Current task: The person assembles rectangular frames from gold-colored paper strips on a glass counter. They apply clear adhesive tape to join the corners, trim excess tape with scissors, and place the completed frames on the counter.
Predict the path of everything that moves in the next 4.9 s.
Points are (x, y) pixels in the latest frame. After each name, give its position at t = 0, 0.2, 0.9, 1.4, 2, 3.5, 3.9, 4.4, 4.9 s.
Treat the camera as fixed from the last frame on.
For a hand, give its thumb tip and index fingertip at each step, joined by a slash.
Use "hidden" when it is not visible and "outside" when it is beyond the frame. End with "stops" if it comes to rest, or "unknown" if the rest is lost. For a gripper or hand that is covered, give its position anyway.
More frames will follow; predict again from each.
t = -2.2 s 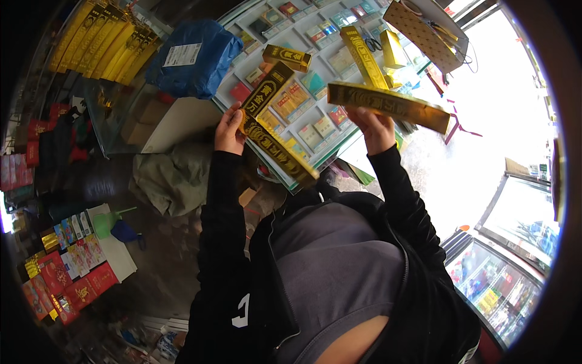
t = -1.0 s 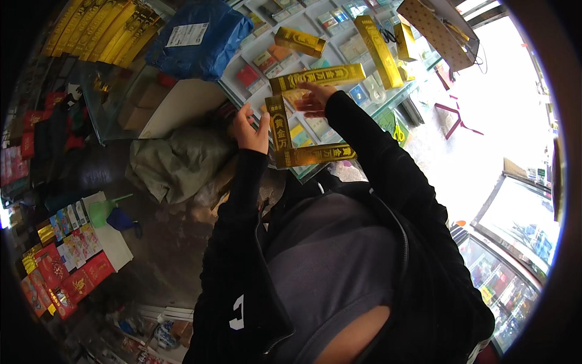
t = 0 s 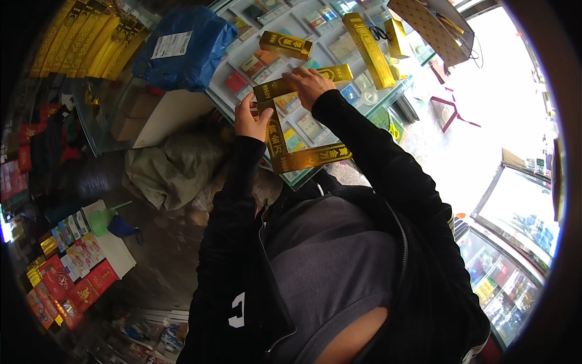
L-shaped gold paper frame piece: (276, 143) (276, 142) (292, 145) (292, 145) (292, 145) (276, 143) (281, 143) (278, 142) (272, 141)
roll of clear tape: (369, 96) (369, 96) (369, 96) (353, 123) (359, 173) (374, 133) (363, 114) (350, 91) (336, 71)
left hand: (269, 110)/(251, 93) (270, 110)/(251, 93) (241, 118)/(220, 105) (281, 132)/(280, 113) (344, 168)/(337, 161) (281, 117)/(248, 110) (287, 120)/(253, 113) (281, 116)/(253, 112) (266, 113)/(244, 105)
right hand: (301, 90)/(285, 76) (299, 92)/(284, 75) (373, 105)/(366, 88) (370, 133)/(358, 95) (362, 185)/(355, 145) (351, 120)/(359, 116) (285, 74)/(282, 67) (289, 78)/(283, 69) (318, 66)/(324, 67)

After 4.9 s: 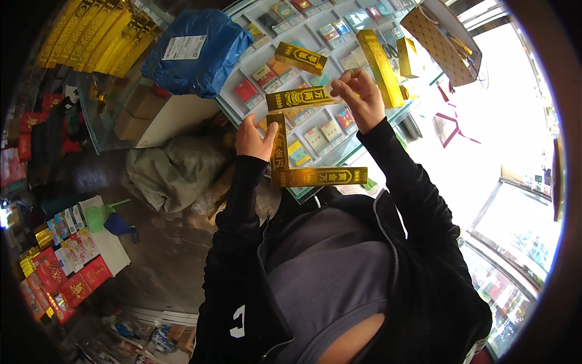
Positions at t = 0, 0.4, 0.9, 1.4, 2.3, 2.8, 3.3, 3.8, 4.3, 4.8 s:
L-shaped gold paper frame piece: (279, 153) (275, 155) (300, 150) (340, 133) (339, 128) (349, 159) (357, 149) stops
long gold paper bar: (309, 96) (319, 93) (279, 89) (290, 113) (285, 131) (292, 152) stops
roll of clear tape: (350, 89) (350, 136) (328, 181) (359, 146) (353, 149) (349, 151) (374, 196) (385, 226) (370, 240) hidden
short gold paper bar: (301, 57) (301, 57) (271, 42) (267, 45) stops
left hand: (276, 124)/(253, 114) (288, 110)/(273, 89) (269, 121)/(248, 125) (288, 174)/(297, 129) (332, 158)/(318, 135) (330, 182)/(325, 162) (346, 195)/(337, 171) (373, 217)/(381, 215) (354, 235)/(352, 231) (345, 228)/(350, 223)
right hand: (334, 83)/(338, 85) (330, 128)/(339, 123) (316, 180)/(322, 172) (348, 144)/(356, 135) (328, 110)/(342, 105) (339, 146)/(349, 142) (384, 186)/(380, 187) (403, 216)/(390, 213) (382, 236)/(375, 231) (357, 235)/(364, 223)

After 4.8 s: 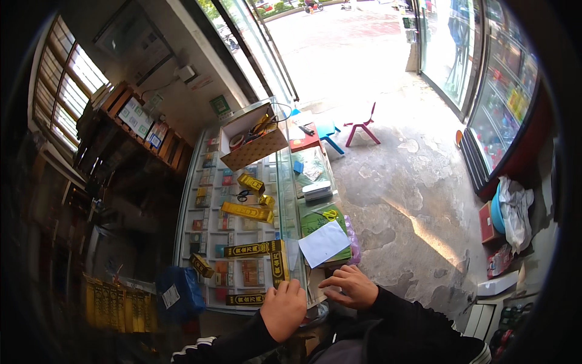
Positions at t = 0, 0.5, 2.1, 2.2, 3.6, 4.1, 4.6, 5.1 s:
roll of clear tape: hidden hidden (284, 326) (286, 325) (315, 305) (306, 294) (310, 297) hidden
left hand: (300, 304)/(296, 300) (305, 320)/(299, 310) (264, 337)/(265, 329) (264, 336)/(266, 327) (278, 315)/(273, 280) (291, 312)/(289, 278) (290, 309)/(291, 278) (292, 307)/(272, 267)
right hand: (327, 296)/(322, 286) (309, 319)/(299, 303) (287, 335)/(275, 321) (287, 334)/(276, 321) (306, 306)/(306, 304) (301, 290)/(302, 289) (305, 293)/(306, 291) (294, 297)/(295, 294)

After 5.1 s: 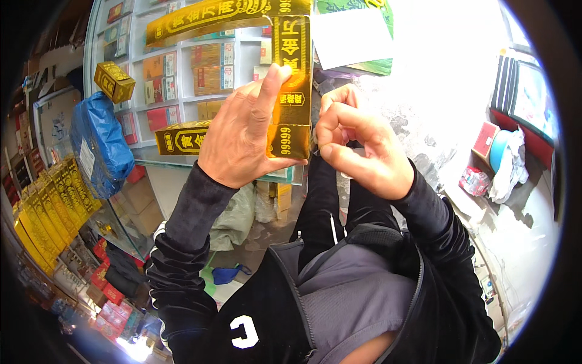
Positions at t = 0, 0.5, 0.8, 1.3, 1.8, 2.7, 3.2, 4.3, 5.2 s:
roll of clear tape: hidden hidden hidden hidden hidden hidden hidden (349, 149) (337, 121)
left hand: (300, 158)/(280, 63) (310, 147)/(280, 58) (316, 152)/(287, 58) (316, 153)/(277, 58) (312, 150)/(278, 57) (308, 150)/(289, 84) (303, 152)/(281, 109) (292, 155)/(269, 124) (290, 157)/(266, 123)
right hand: (325, 153)/(327, 146) (317, 150)/(306, 143) (335, 137)/(328, 126) (311, 132)/(317, 124) (314, 128)/(320, 120) (296, 120)/(318, 110) (297, 115)/(327, 82) (343, 163)/(344, 135) (317, 127)/(328, 107)

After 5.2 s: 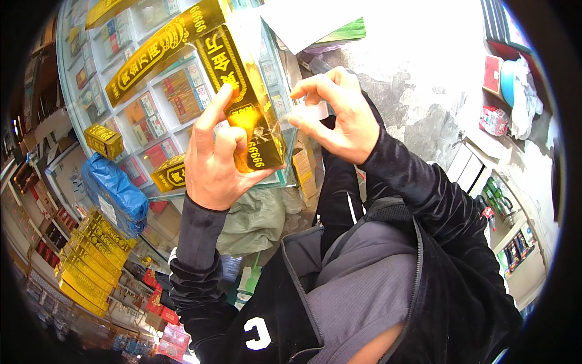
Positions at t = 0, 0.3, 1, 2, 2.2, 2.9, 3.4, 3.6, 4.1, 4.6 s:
L-shaped gold paper frame piece: (221, 60) (218, 62) hidden (228, 55) (230, 56) (224, 54) hidden hidden outside (210, 31)
long gold paper bar: (180, 173) (180, 172) hidden (186, 163) (184, 162) (185, 162) (207, 324) (263, 325) (311, 340) (292, 186)
roll of clear tape: (311, 111) (299, 114) (298, 114) hidden hidden (285, 112) (81, 327) (82, 346) (240, 344) (158, 137)
right hand: (292, 124)/(296, 99) (284, 126)/(291, 101) (286, 122)/(290, 105) (305, 148)/(268, 127) (287, 147)/(248, 134) (300, 124)/(283, 96) unknown

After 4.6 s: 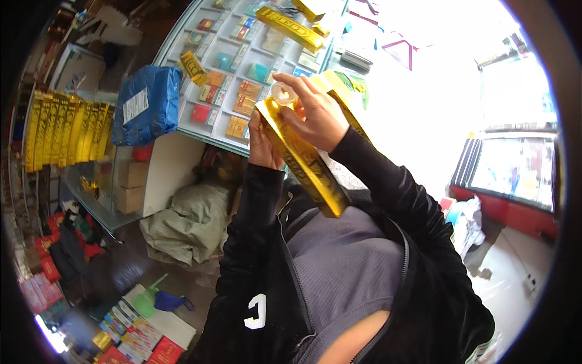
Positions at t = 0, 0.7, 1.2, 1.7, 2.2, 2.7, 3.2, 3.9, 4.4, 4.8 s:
L-shaped gold paper frame piece: (326, 84) (214, 103) (212, 103) (210, 103) (211, 103) (210, 103) (211, 102) (215, 97) (225, 100) (225, 100)
long gold paper bar: (302, 159) (282, 111) (275, 118) (276, 121) (281, 112) (273, 121) (274, 121) (277, 116) (292, 110) (292, 110)
roll of clear tape: (284, 93) (234, 131) (246, 131) (252, 127) (267, 115) (269, 108) (267, 114) (260, 115) stops
black-handled scissors: (287, 10) (287, 10) (287, 10) (287, 10) (287, 10) (287, 10) (287, 10) (287, 10) (287, 10) (289, 46)
left hand: (248, 112)/(276, 96) (251, 151)/(233, 134) (262, 144)/(236, 109) (269, 141)/(236, 109) (269, 143)/(237, 109) (270, 145)/(236, 109) (267, 144)/(237, 110) (261, 147)/(250, 126) (277, 150)/(252, 132) (270, 153)/(248, 136)
right hand: (285, 111)/(279, 78) (260, 136)/(227, 122) (258, 138)/(238, 123) (262, 130)/(241, 121) (277, 119)/(255, 123) (278, 117)/(253, 121) (272, 120)/(251, 123) (286, 102)/(270, 84) (291, 13)/(293, 12) (289, 3)/outside

